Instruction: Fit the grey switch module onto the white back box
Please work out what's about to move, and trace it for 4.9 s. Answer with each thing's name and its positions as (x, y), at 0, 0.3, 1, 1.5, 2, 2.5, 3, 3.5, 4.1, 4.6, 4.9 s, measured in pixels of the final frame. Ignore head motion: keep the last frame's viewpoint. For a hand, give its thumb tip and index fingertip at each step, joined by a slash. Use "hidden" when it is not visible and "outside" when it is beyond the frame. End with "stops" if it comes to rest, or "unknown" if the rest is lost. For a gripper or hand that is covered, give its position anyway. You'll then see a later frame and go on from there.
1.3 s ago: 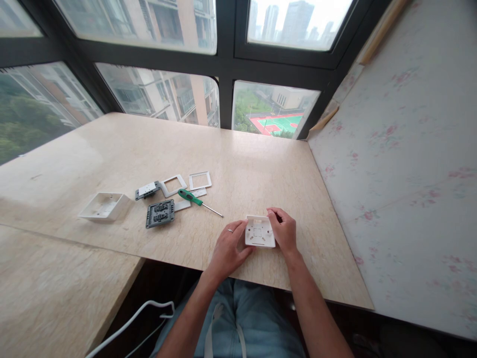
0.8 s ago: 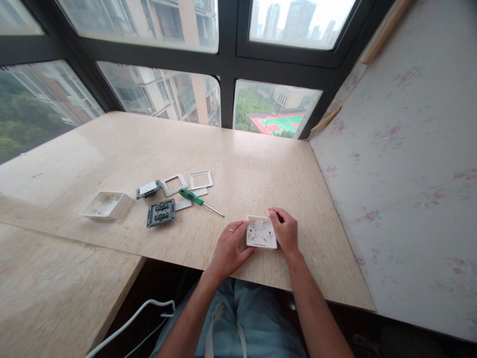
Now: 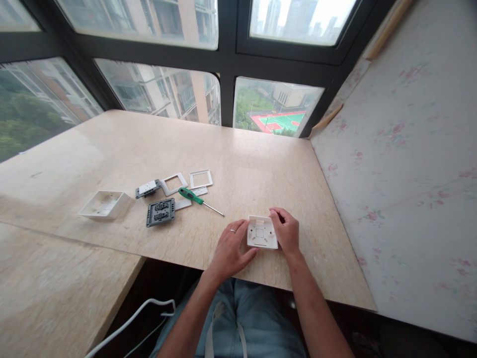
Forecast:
left hand: (254, 248)/(252, 221) (253, 248)/(251, 220) (252, 249)/(252, 221) (252, 249)/(252, 222) (252, 249)/(252, 223) (256, 251)/(250, 219) (245, 236)/(244, 223) (239, 233)/(243, 228) (237, 232)/(240, 228) (221, 221)/(225, 221) (218, 219)/(220, 220)
right hand: (273, 211)/(268, 210) (273, 211)/(268, 211) (261, 216)/(259, 212) (263, 214)/(257, 213) (265, 213)/(260, 212) (271, 210)/(266, 212) (278, 210)/(274, 211) (286, 208)/(282, 208) (195, 216)/(199, 208) (160, 227)/(160, 199) (165, 229)/(157, 210)

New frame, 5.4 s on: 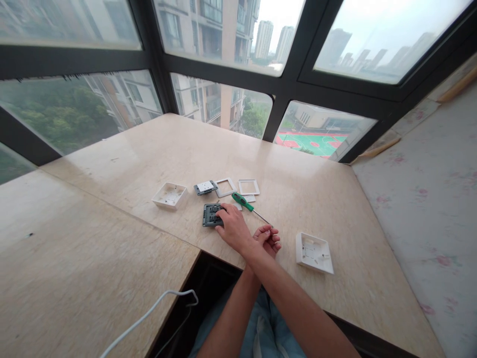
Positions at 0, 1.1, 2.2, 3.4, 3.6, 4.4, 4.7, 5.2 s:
grey switch module: (214, 214) (224, 199) (243, 201) (268, 205) (274, 211) (321, 261) (358, 258) (366, 251)
left hand: (273, 230)/(269, 228) (269, 233)/(267, 227) (270, 234)/(269, 228) (276, 236)/(270, 221) (281, 243)/(273, 226) (281, 235)/(275, 228) (284, 238)/(278, 234) (285, 241)/(277, 238)
right hand: (218, 226)/(214, 217) (227, 207)/(227, 197) (252, 199)/(246, 199) (283, 204)/(264, 203) (289, 211)/(269, 208) (343, 269)/(319, 254) (384, 266)/(356, 246) (394, 258)/(363, 240)

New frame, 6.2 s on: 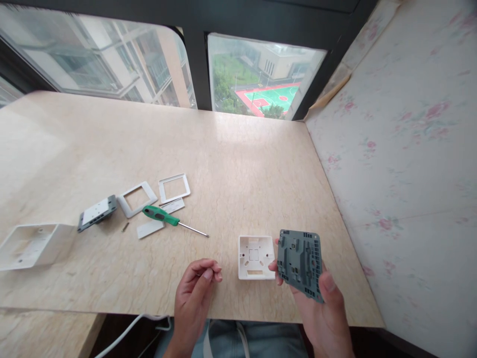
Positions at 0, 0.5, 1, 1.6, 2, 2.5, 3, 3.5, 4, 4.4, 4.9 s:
grey switch module: (300, 264) (269, 254) (251, 262) (254, 268) (257, 279) (262, 295) (261, 287) (264, 293) (260, 289) (258, 278) (262, 261)
left hand: (212, 270)/(211, 266) (238, 279)/(237, 263) (232, 257)/(234, 253) (236, 257)/(239, 256) (244, 271)/(244, 271) (250, 288)/(249, 284) (248, 291)/(239, 265) (252, 297)/(242, 270) (254, 313)/(238, 266) (250, 301)/(238, 259) (251, 289)/(246, 246)
right hand: (324, 271)/(290, 248) (259, 270)/(285, 229) (248, 287)/(271, 240) (271, 271)/(270, 242) (268, 274)/(267, 256) (276, 311)/(275, 268) (278, 296)/(277, 261) (277, 302)/(276, 271) (275, 316)/(278, 272) (273, 304)/(279, 260) (272, 287)/(280, 238)

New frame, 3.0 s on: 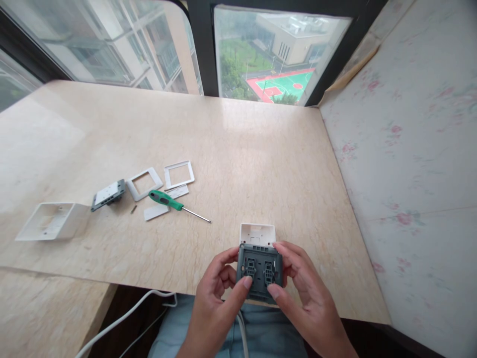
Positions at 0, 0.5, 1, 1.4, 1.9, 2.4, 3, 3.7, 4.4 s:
grey switch module: (259, 272) (262, 279) (258, 274) (257, 263) (261, 247) (261, 249) (262, 243) (258, 247) (257, 247)
white back box: (257, 237) (257, 237) (257, 237) (257, 237) (257, 237) (257, 237) (257, 237) (257, 243) (258, 249)
left hand: (246, 275)/(239, 250) (249, 281)/(241, 256) (251, 296)/(238, 252) (247, 284)/(238, 244) (249, 273)/(246, 232) (251, 255)/(249, 233) (249, 257)/(250, 231) (259, 282)/(248, 243) (254, 272)/(242, 225)
right hand: (276, 282)/(277, 248) (275, 288)/(275, 259) (272, 301)/(277, 259) (271, 289)/(279, 247) (271, 273)/(281, 226) (278, 258)/(276, 238) (275, 264)/(272, 242) (267, 266)/(265, 249) (264, 264)/(277, 227)

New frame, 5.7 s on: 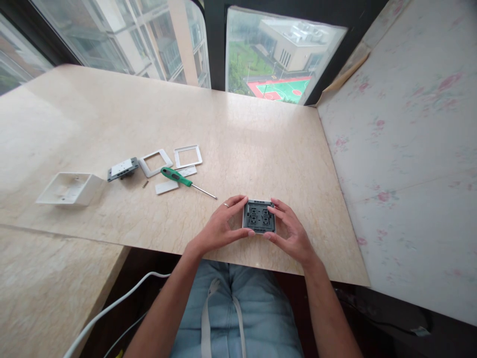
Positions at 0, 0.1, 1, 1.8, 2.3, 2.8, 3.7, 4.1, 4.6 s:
left hand: (254, 231)/(252, 197) (253, 228)/(251, 197) (248, 218)/(251, 199) (252, 224)/(251, 201) (253, 227)/(250, 199) (253, 229)/(251, 200) (253, 225)/(251, 201) (254, 230)/(250, 199) (250, 224)/(250, 201)

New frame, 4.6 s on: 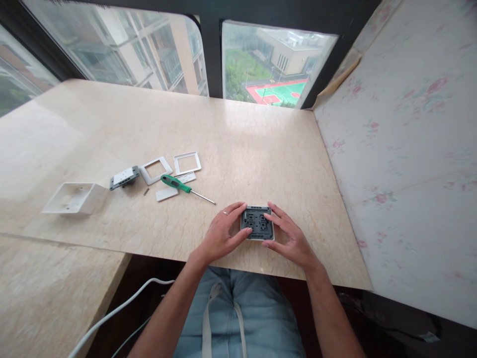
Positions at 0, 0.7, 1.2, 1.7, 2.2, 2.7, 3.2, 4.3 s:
right hand: (263, 242)/(264, 215) (266, 235)/(264, 218) (265, 235)/(263, 219) (265, 241)/(264, 216) (264, 243)/(264, 215) (266, 241)/(266, 213) (269, 232)/(264, 214) (268, 231)/(263, 214)

